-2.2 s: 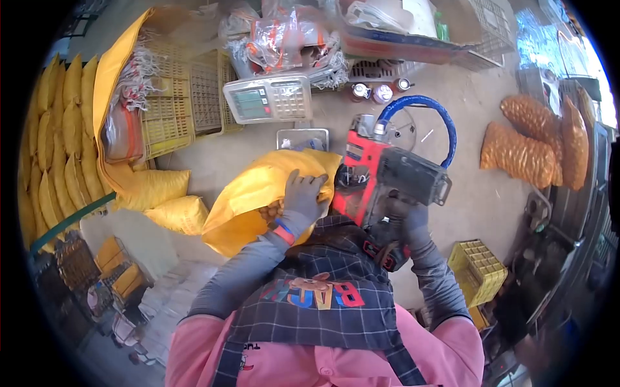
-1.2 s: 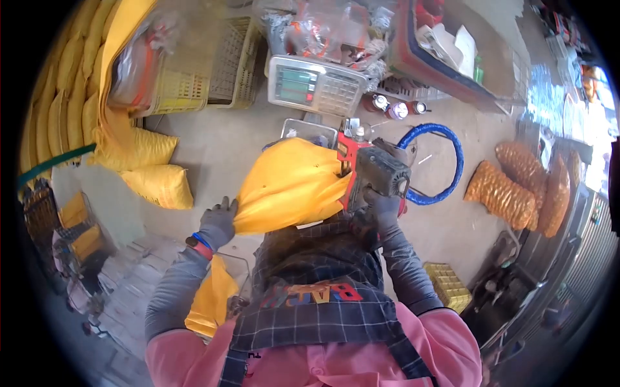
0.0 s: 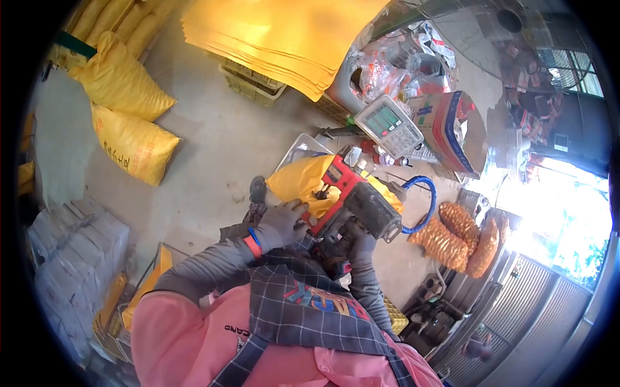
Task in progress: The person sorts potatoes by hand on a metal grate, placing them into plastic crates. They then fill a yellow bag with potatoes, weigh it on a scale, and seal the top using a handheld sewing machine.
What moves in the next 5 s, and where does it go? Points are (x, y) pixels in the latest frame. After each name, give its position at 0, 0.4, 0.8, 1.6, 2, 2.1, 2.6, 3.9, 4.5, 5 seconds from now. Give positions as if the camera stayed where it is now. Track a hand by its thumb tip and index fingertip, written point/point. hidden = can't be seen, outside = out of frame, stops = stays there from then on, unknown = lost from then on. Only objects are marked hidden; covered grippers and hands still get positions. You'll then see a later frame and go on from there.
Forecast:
red and black handheld sewing machine: (351, 203) (326, 203) (378, 231) (426, 207) (419, 208) stops
filled yellow potato sack: (303, 184) (298, 190) (298, 190) (298, 190) (317, 192) (325, 192) (258, 172) (153, 117) (220, 128) (220, 128)
left hand: (306, 227)/(305, 206) (259, 197)/(253, 186) (290, 192)/(289, 180) (264, 245)/(248, 235) (310, 182)/(307, 176) (321, 169)/(327, 168) (185, 156)/(188, 154) (181, 156)/(180, 145) (253, 116)/(263, 103) (249, 123)/(252, 120)
right hand: (350, 224)/(353, 218) (335, 228)/(334, 222) (390, 256)/(392, 246) (424, 210)/(428, 210) (386, 199)/(389, 188) (365, 200)/(364, 195) (289, 165)/(293, 168) (197, 327)/(199, 323) (192, 229)/(190, 226) (181, 227)/(177, 224)

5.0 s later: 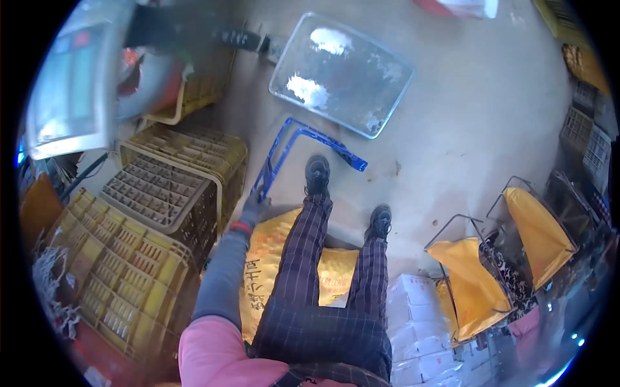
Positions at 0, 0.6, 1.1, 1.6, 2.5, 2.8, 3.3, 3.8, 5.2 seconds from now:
blue L-shaped metal frame: (291, 137) (332, 90) (349, 57) (336, 69) (351, 84) stops
left hand: (268, 198)/(265, 187) (315, 100)/(316, 118) (298, 75)/(283, 63) (448, 171)/(414, 131) (278, 286)/(279, 284) (496, 233)/(489, 214) (587, 169)/(583, 169) unknown
right hand: (396, 329)/(393, 324) (439, 327)/(432, 323) (496, 306)/(487, 305) (512, 295)/(503, 296) (451, 322)/(445, 322) (485, 311)/(479, 308) (541, 273)/(535, 270) (570, 266)/(567, 263) (592, 256)/(589, 258)

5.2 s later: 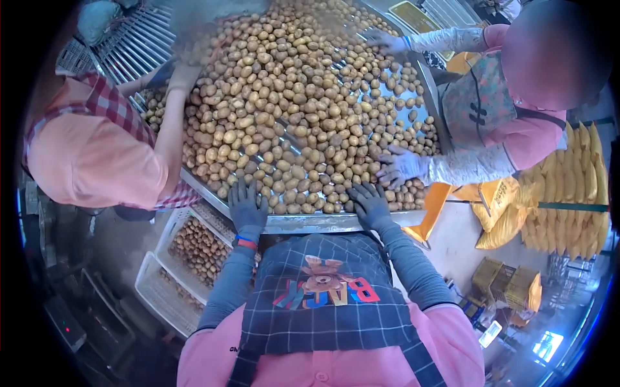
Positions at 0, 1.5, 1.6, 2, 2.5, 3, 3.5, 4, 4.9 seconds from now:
handful of potatoes: hidden hidden hidden (276, 211) (281, 183) (286, 159) (283, 163) (279, 168) (278, 168)
left hand: (264, 199)/(253, 181) (234, 202)/(235, 198) (233, 202)/(235, 197) (283, 195)/(284, 187) (270, 153)/(264, 148) (285, 152)/(286, 154) (275, 142)/(265, 125) (294, 164)/(285, 146) (259, 156)/(272, 149)
right hand: (353, 205)/(350, 189) (301, 179)/(298, 166) (302, 179)/(300, 168) (311, 203)/(300, 189) (326, 190)/(318, 174) (327, 108)/(330, 94) (372, 134)/(369, 115) (327, 129)/(331, 118) (274, 176)/(269, 158)

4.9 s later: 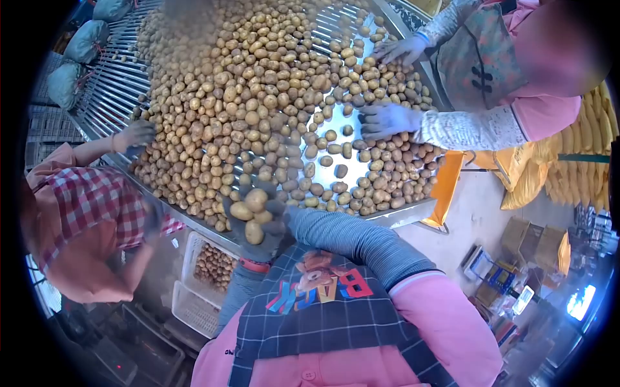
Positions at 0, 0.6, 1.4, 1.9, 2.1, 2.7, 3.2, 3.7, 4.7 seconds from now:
handful of potatoes: (253, 213) (236, 214) (225, 266) (210, 335) hidden hidden hidden hidden hidden
left hand: (229, 205)/(241, 194) (252, 208)/(234, 198) (217, 264)/(219, 259) (223, 350)/(221, 344) (197, 286)/(191, 287) (282, 220)/(282, 204) (301, 227)/(294, 210) (263, 266)/(282, 238) (245, 171)/(239, 146)
right hand: (260, 209)/(249, 190) (306, 101)/(306, 93) (244, 225)/(231, 213) (288, 174)/(280, 162) (241, 230)/(236, 217) (349, 206)/(338, 188) (351, 166)/(344, 145) (339, 165)/(324, 151) (365, 219)/(354, 207)

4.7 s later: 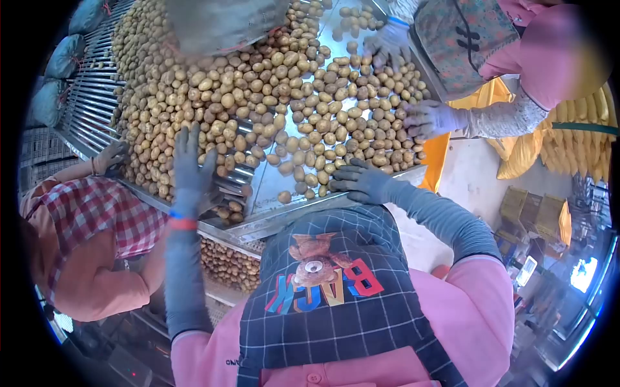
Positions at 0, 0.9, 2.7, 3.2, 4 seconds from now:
handful of potatoes: hidden (257, 224) (243, 202) (263, 195) (262, 174)
left hand: (213, 155)/(205, 130) (262, 216)/(253, 202) (239, 195)/(251, 179) (283, 202)/(280, 183) (284, 183)/(290, 162)
right hand: (348, 193)/(335, 182) (322, 109)/(322, 97) (281, 171)/(279, 154) (285, 148)/(288, 136) (321, 143)/(309, 129)

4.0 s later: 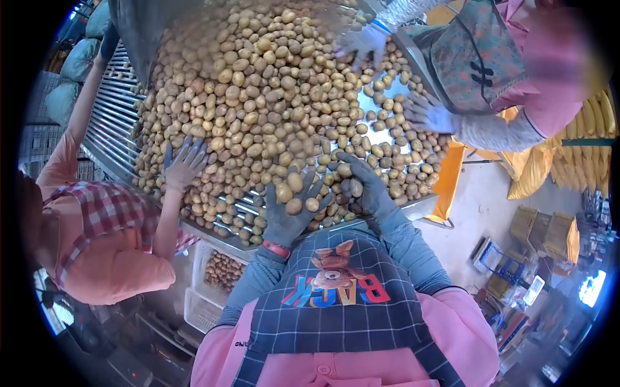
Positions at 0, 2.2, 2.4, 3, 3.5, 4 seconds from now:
handful of potatoes: (294, 194) (223, 333) hidden hidden hidden hidden
left hand: (314, 203)/(320, 184) (235, 324)/(230, 323) (222, 316)/(221, 318) (316, 222)/(312, 199) (310, 224)/(296, 201) (298, 234)/(292, 223)
right hand: (351, 169)/(339, 156) (328, 185)/(317, 174) (283, 211)/(282, 203) (349, 197)/(340, 181) (326, 196)/(318, 179) (295, 171)/(289, 154)

